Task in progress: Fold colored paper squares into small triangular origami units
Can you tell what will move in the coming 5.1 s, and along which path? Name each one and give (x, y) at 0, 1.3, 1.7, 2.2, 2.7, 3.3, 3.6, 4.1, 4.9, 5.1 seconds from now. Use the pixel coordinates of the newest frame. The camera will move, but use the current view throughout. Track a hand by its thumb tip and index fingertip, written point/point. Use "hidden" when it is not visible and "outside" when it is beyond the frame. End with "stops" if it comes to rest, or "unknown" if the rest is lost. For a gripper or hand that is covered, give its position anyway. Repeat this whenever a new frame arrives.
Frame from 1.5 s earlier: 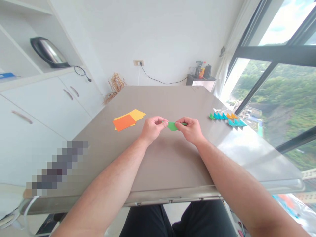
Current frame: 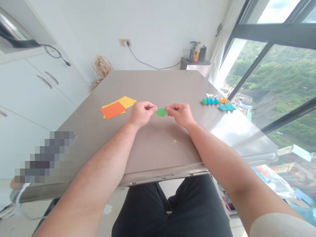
left hand: (157, 109)/(157, 110) (162, 104)/(161, 105) (164, 108)/(162, 103) (163, 111)/(166, 106) (163, 111)/(166, 106) (167, 115)/(171, 108) (164, 114)/(168, 109) (162, 114)/(164, 107) (160, 107)/(159, 104) (160, 108)/(160, 104)
right hand: (166, 109)/(166, 112) (164, 112)/(164, 112) (161, 112)/(163, 114) (164, 113)/(162, 110) (166, 112)/(165, 111) (167, 113)/(169, 113) (165, 112)/(168, 113) (166, 112)/(165, 111) (166, 113)/(161, 108) (165, 113)/(161, 108)

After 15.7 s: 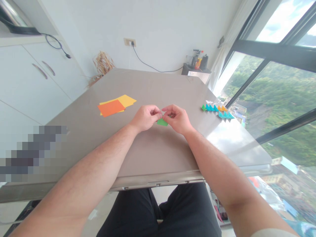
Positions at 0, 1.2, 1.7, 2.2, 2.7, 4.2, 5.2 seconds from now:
green origami paper: (162, 122) (162, 114) (163, 117) (163, 126) (161, 105) stops
left hand: (162, 115)/(160, 117) (160, 109)/(158, 112) (161, 113)/(159, 115) (160, 127)/(159, 124) (160, 109)/(158, 111) (162, 107)/(159, 110) (160, 106)/(159, 109)
right hand: (164, 117)/(163, 112) (166, 110)/(169, 114) (166, 117)/(170, 119) (167, 124)/(172, 126) (163, 115)/(163, 111) (168, 104)/(167, 111) (166, 106)/(167, 112)

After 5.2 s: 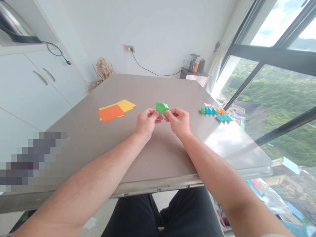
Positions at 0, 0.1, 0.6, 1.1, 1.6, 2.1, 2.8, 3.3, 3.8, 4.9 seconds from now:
green origami paper: (162, 108) (163, 109) (159, 116) (158, 115) (157, 113) (158, 114) (158, 113) (158, 113) (159, 114) (162, 116)
left hand: (160, 110)/(159, 113) (161, 111)/(160, 114) (160, 109)/(158, 110) (159, 109)/(158, 113) (161, 112)/(159, 112) (164, 113)/(162, 115) (163, 113)/(160, 115) (164, 113)/(161, 116) (165, 114)/(163, 117) (169, 115)/(165, 118)
right hand: (165, 110)/(167, 116) (166, 111)/(167, 116) (162, 116)/(164, 122) (162, 116)/(164, 121) (164, 114)/(164, 115) (164, 116)/(163, 117) (164, 116)/(163, 116) (163, 114)/(164, 113) (164, 113)/(166, 114) (164, 115)/(165, 115)

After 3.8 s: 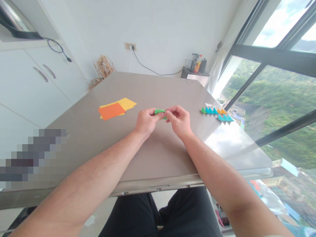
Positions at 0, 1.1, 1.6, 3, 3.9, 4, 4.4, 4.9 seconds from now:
left hand: (166, 113)/(164, 116) (170, 114)/(166, 117) (169, 113)/(166, 115) (164, 113)/(162, 114) (162, 113)/(159, 114) (162, 114)/(159, 115) (162, 115)/(160, 112) (162, 115)/(162, 106)
right hand: (166, 112)/(167, 113) (165, 114)/(166, 114) (167, 110)/(167, 112) (166, 114)/(167, 117) (164, 118)/(165, 121) (166, 117)/(168, 120) (165, 114)/(167, 115) (168, 114)/(168, 112)

